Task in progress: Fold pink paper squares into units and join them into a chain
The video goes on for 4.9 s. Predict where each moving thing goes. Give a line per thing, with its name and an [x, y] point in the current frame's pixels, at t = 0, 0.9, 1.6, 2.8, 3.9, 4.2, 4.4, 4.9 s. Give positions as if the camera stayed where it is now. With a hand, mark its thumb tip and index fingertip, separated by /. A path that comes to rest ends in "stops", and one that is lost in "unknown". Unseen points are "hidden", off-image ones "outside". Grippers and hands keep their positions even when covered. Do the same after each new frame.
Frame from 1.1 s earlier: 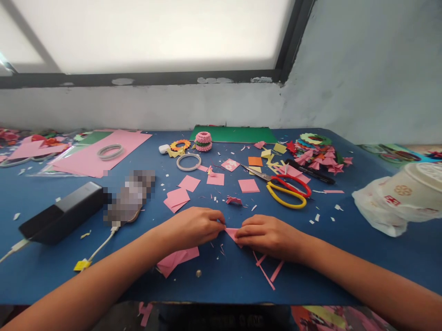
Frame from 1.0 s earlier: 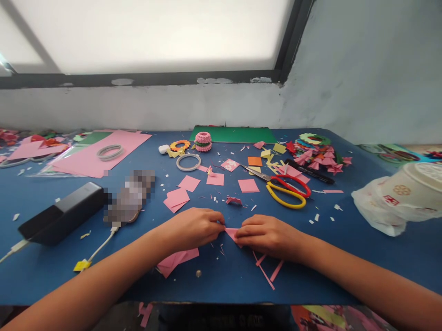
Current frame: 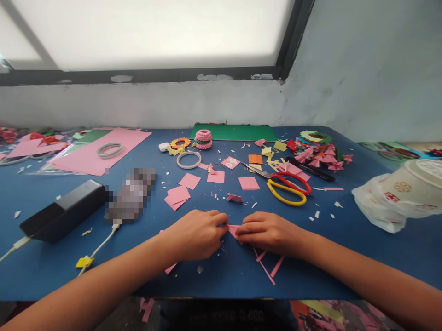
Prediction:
folded pink paper square: [234, 232] [239, 233] [238, 232] [238, 212] [245, 226] [246, 227] [245, 227] [235, 231]
left hand: [219, 236]/[224, 234] [221, 240]/[229, 239] [234, 237]/[227, 228] [223, 198]/[224, 201] [236, 214]/[236, 216] [235, 213]/[237, 217] [234, 213]/[237, 217] [232, 222]/[234, 230]
right hand: [245, 240]/[237, 243] [251, 238]/[246, 240] [240, 236]/[237, 226] [242, 211]/[239, 209] [239, 213]/[238, 223] [242, 213]/[240, 224] [242, 213]/[241, 225] [233, 226]/[233, 237]

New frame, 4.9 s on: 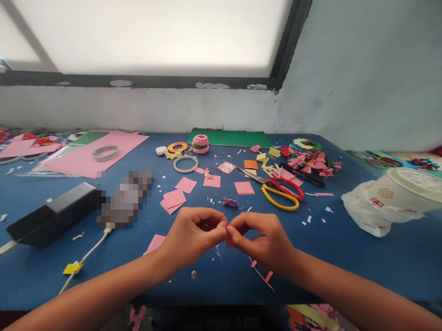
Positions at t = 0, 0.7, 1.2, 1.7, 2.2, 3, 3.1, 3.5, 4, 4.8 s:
folded pink paper square: [230, 235] [242, 239] [242, 238] [234, 224] [226, 222] [222, 224] [225, 235] [216, 212] [213, 199] [191, 186]
scissors with red and yellow handles: [274, 187] [274, 187] [274, 187] [274, 187] [274, 187] [274, 187] [274, 187] [271, 188] [268, 182] [245, 223]
left hand: [227, 226]/[229, 234] [229, 218]/[229, 228] [229, 216]/[230, 215] [235, 227]/[231, 223] [231, 221]/[231, 223] [226, 229]/[229, 226] [232, 237]/[231, 239] [216, 210]/[214, 213] [219, 206]/[220, 208] [201, 192]/[203, 203]
right hand: [228, 229]/[228, 241] [236, 224]/[236, 237] [235, 222]/[237, 235] [229, 217]/[229, 218] [228, 222]/[229, 217] [227, 228]/[225, 217] [230, 226]/[226, 215] [272, 194]/[279, 188] [276, 190]/[279, 186] [248, 235]/[233, 226]

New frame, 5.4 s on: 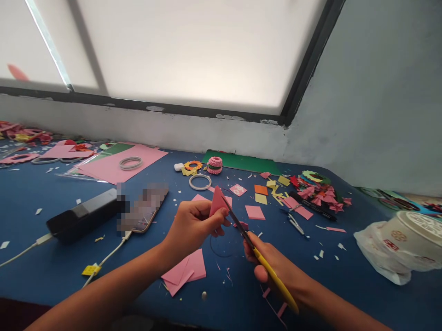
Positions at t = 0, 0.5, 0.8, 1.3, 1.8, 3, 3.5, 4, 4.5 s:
folded pink paper square: [219, 204] [221, 205] [221, 206] [222, 206] [221, 207] [223, 209] [223, 210] [221, 214] [223, 217]
right hand: [242, 264]/[246, 257] [265, 272]/[245, 258] [267, 273]/[248, 260] [250, 257]/[249, 262] [240, 256]/[251, 263] [239, 261]/[248, 265] [240, 262]/[248, 265] [234, 265]/[248, 266] [236, 265]/[248, 266]

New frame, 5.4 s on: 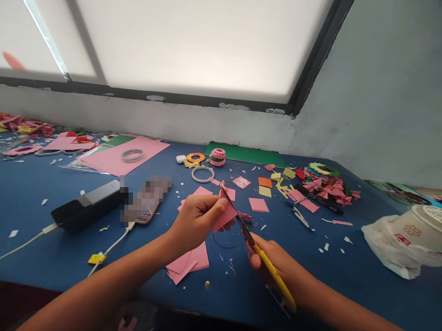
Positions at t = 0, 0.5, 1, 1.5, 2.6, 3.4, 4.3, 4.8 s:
folded pink paper square: [225, 210] [230, 204] [234, 220] [239, 229] [245, 246] [248, 246] stops
scissors with red and yellow handles: [259, 250] [273, 205] [293, 201] stops
left hand: [227, 201]/[232, 223] [234, 196]/[236, 210] [250, 227]/[249, 218] [249, 222]/[255, 226] [239, 250]/[246, 252] [241, 254]/[242, 256] [236, 259]/[242, 262] [246, 256]/[243, 251]
right hand: [240, 252]/[249, 259] [265, 206]/[270, 209] [259, 209]/[258, 218] [243, 225]/[241, 227] [257, 245]/[247, 247] [262, 250]/[251, 248] [267, 245]/[250, 245] [258, 251]/[248, 236]

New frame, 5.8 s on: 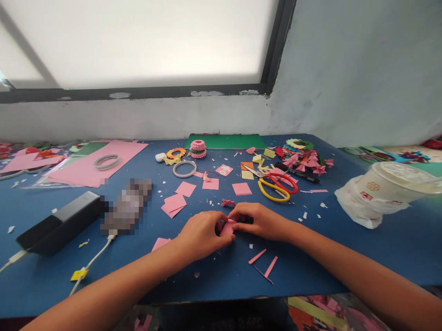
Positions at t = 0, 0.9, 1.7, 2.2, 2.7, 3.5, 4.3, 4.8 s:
folded pink paper square: [229, 228] [236, 234] [238, 232] stops
left hand: [233, 230]/[229, 228] [228, 220]/[223, 229] [229, 228]/[229, 230] [232, 228]/[230, 232] [233, 231]/[232, 233] [235, 237]/[237, 234] stops
right hand: [232, 227]/[228, 222] [237, 223]/[233, 212] [243, 220]/[234, 212] [242, 223]/[245, 226] [238, 219]/[240, 222] [250, 229]/[239, 230] stops

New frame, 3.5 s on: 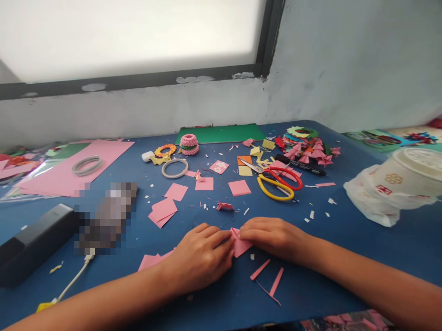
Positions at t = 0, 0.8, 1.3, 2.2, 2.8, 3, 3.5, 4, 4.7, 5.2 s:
left hand: [233, 250]/[235, 244] [235, 254]/[236, 246] [234, 253]/[238, 245] [235, 256]/[238, 245] [233, 252]/[237, 247] [234, 254]/[238, 245] [231, 261]/[239, 247] [235, 266]/[237, 244] [237, 262]/[237, 249] [236, 265]/[240, 247]
right hand: [249, 240]/[236, 241] [249, 240]/[240, 245] [246, 241]/[239, 243] [246, 238]/[239, 241] [245, 237]/[239, 240] [245, 238]/[240, 242] [244, 238]/[239, 240] [242, 239]/[238, 240] [243, 244]/[236, 243] [252, 247]/[245, 248]

